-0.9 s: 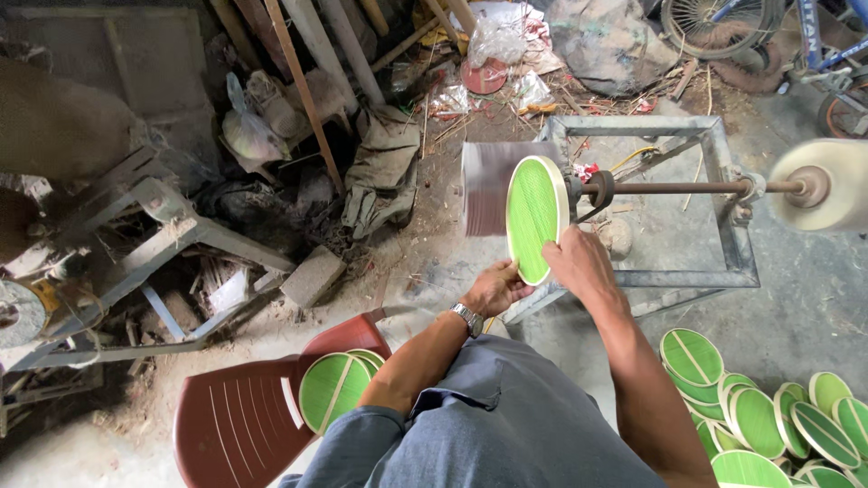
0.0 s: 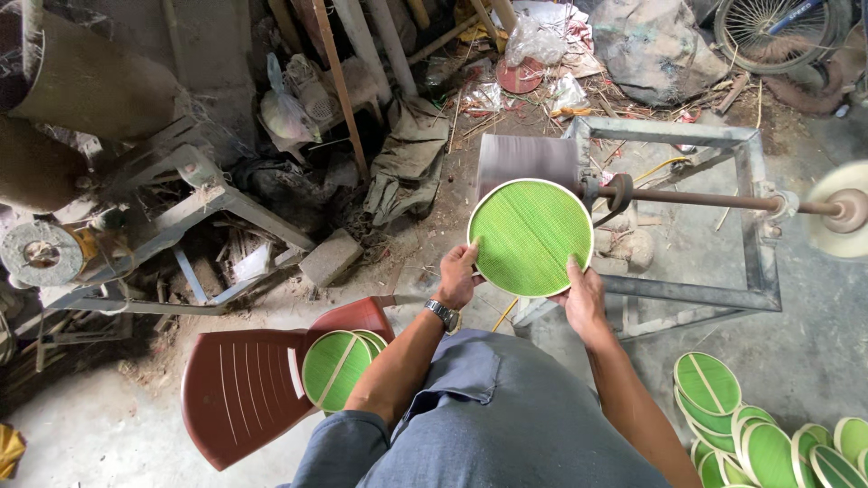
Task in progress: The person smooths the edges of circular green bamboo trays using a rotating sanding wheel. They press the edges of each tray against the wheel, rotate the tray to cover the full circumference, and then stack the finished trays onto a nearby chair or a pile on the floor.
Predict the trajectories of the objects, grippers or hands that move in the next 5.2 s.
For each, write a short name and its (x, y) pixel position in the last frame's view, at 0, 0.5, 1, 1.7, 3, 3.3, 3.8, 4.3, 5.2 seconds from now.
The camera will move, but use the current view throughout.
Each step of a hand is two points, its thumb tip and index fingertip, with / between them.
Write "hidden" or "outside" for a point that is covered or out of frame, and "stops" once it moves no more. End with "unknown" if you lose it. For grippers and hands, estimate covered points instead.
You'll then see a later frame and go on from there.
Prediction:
round green bamboo tray: (530, 237) (530, 220) (539, 212) (534, 225) (528, 222) (529, 230) (535, 226) (536, 218) (537, 227)
left hand: (475, 241)/(479, 249) (478, 213)/(478, 220) (488, 209)/(483, 212) (481, 231)/(475, 222) (479, 232)/(466, 225) (483, 223)/(474, 196) (489, 220)/(481, 190) (495, 215)/(485, 183) (494, 213)/(485, 184)
right hand: (573, 258)/(561, 255) (572, 238)/(564, 240) (582, 230)/(576, 236) (580, 237)/(595, 222) (565, 247)/(590, 227) (566, 247)/(591, 226) (571, 246)/(595, 226) (569, 240)/(594, 219) (575, 246)/(599, 229)

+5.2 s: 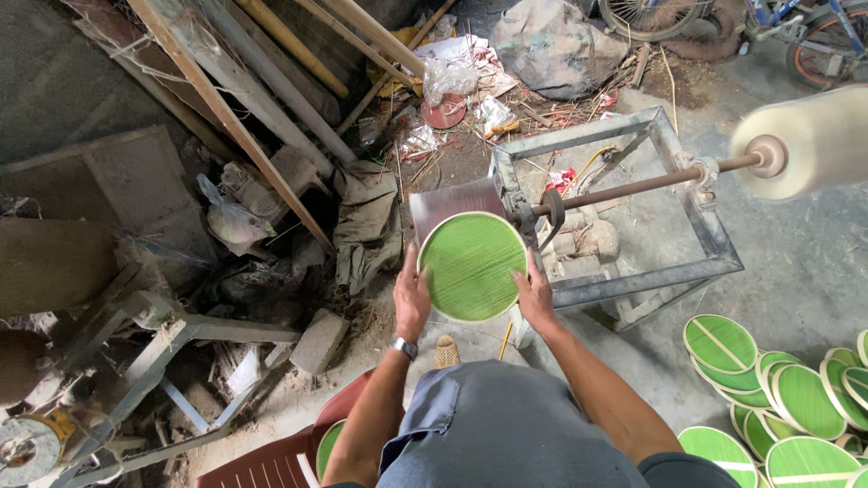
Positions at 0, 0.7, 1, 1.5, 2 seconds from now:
left hand: (425, 269)/(408, 245) (436, 282)/(416, 257) (430, 285)/(408, 262) (441, 283)/(415, 258) (436, 289)/(402, 265)
right hand: (514, 270)/(531, 246) (513, 260)/(529, 236) (510, 281)/(528, 254) (512, 280)/(534, 252) (500, 283)/(522, 247)

